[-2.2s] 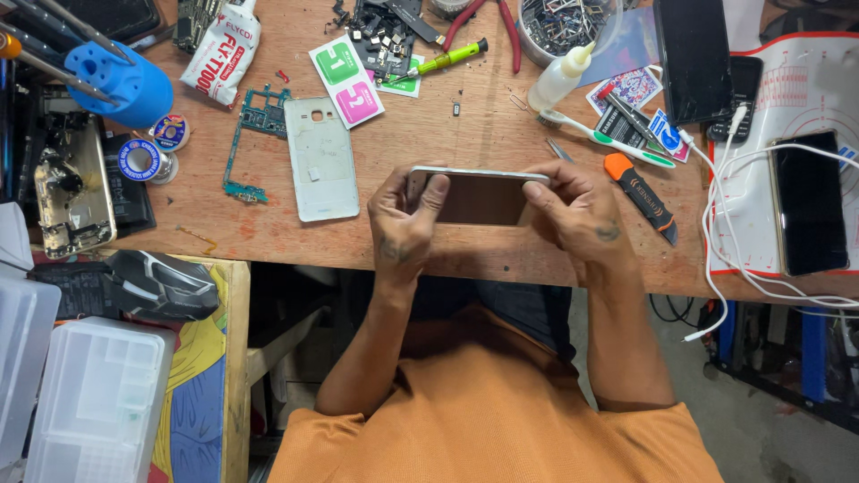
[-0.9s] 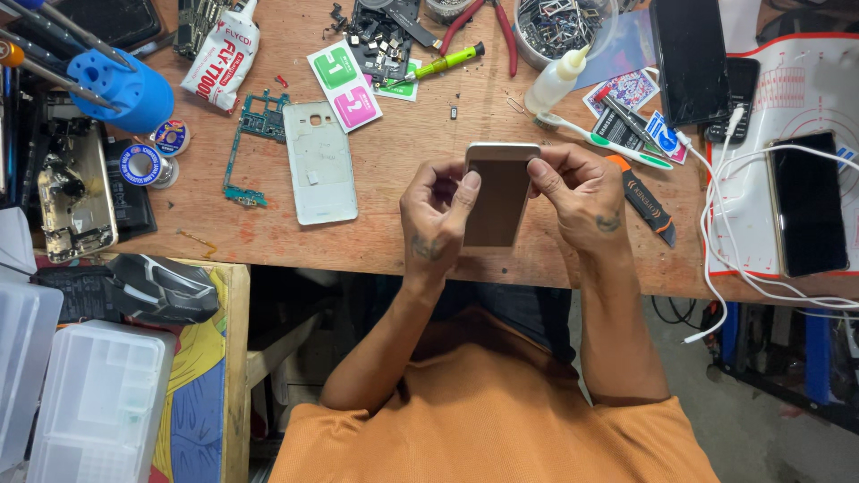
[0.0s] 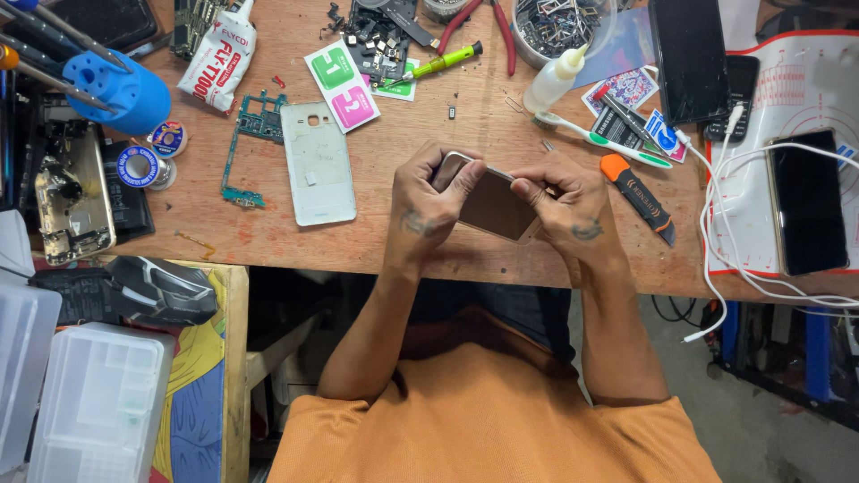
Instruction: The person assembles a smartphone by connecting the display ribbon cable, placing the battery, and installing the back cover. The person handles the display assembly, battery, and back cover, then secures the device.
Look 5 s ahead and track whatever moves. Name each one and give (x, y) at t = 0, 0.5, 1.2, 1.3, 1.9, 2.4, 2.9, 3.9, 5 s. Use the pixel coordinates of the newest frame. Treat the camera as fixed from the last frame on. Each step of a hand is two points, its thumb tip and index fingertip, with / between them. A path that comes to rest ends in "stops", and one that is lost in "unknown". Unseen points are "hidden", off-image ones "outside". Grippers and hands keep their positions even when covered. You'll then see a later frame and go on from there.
silver Samsung smartphone: (489, 197) (483, 188) (470, 172) (471, 168) (516, 161) (516, 174) (507, 180) (502, 188) (547, 201)
phone back cover: (318, 162) (318, 162) (318, 162) (318, 162) (318, 162) (318, 162) (330, 172) (484, 194) (452, 181)
left hand: (481, 165)/(477, 163) (454, 153)/(456, 163) (439, 155)/(443, 156) (438, 155)/(441, 154) (477, 186)/(474, 186) (319, 166)/(288, 143) (333, 184)/(284, 149) (464, 193)/(463, 183) (439, 192)/(434, 158)
right hand: (510, 185)/(508, 174) (526, 180)/(524, 167) (509, 182)/(512, 170) (518, 182)/(519, 166) (521, 177)/(526, 173) (531, 186)/(528, 190) (521, 194)/(524, 198) (519, 194)/(514, 167) (602, 191)/(518, 168)

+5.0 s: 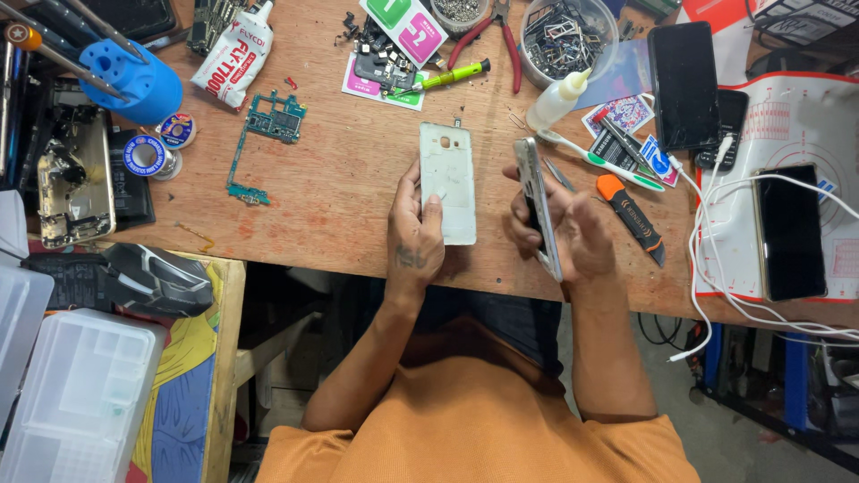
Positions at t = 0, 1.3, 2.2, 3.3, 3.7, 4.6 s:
silver Samsung smartphone: (538, 208) (499, 206) stops
phone back cover: (447, 184) (443, 192) (415, 179) stops
left hand: (434, 194)/(431, 161) (432, 202)/(427, 167) (403, 194)/(397, 164) stops
right hand: (592, 200)/(512, 175) (465, 209)/(462, 194) (490, 175)/(484, 169) (481, 178)/(485, 172) (481, 176)/(483, 172) (483, 178)/(492, 172)

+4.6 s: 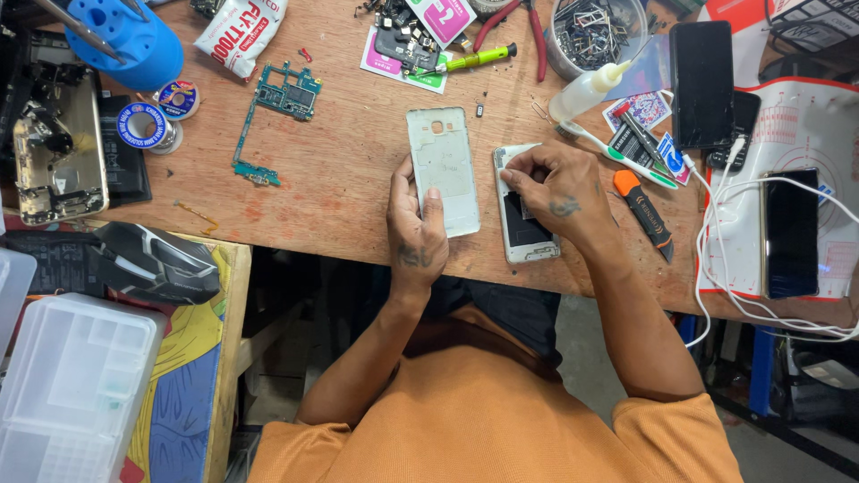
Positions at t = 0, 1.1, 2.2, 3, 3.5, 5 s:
silver Samsung smartphone: (526, 203) (526, 203) (526, 203) (527, 201) (530, 198) (542, 213)
phone back cover: (443, 172) (444, 176) (544, 188) (527, 200) (531, 197) (541, 212)
left hand: (432, 188)/(425, 153) (432, 190)/(427, 155) (496, 214)/(499, 186) (505, 228)/(489, 188) (504, 221)/(488, 184) (519, 208)/(514, 210)
right hand: (506, 174)/(514, 168) (513, 175)/(518, 168) (522, 223)/(559, 183) (532, 221)/(555, 178) (535, 210)/(544, 174) (585, 165)/(556, 163)

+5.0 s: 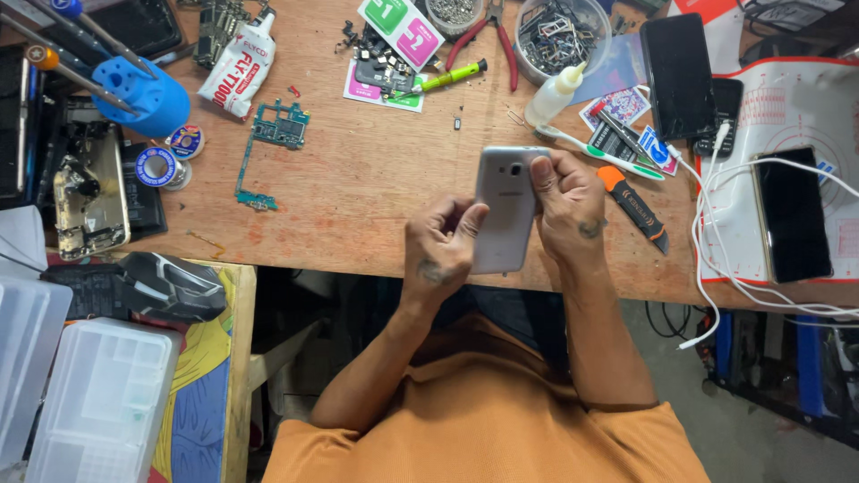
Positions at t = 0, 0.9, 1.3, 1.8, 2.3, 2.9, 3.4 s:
silver Samsung smartphone: (507, 208) (490, 160) (483, 162) (433, 181) (357, 188) (318, 165) (296, 164)
phone back cover: (507, 208) (490, 160) (482, 162) hidden hidden hidden hidden
left hand: (482, 205)/(484, 209) (469, 219)/(466, 206) (462, 215)/(465, 219) (439, 215)/(430, 181) (332, 212)/(337, 183) (306, 227)/(284, 196) (304, 218)/(265, 192)
right hand: (540, 158)/(519, 160) (489, 219)/(488, 190) (497, 217)/(484, 204) (450, 230)/(451, 205) (383, 254)/(348, 219) (339, 248)/(315, 199) (366, 198)/(357, 168)

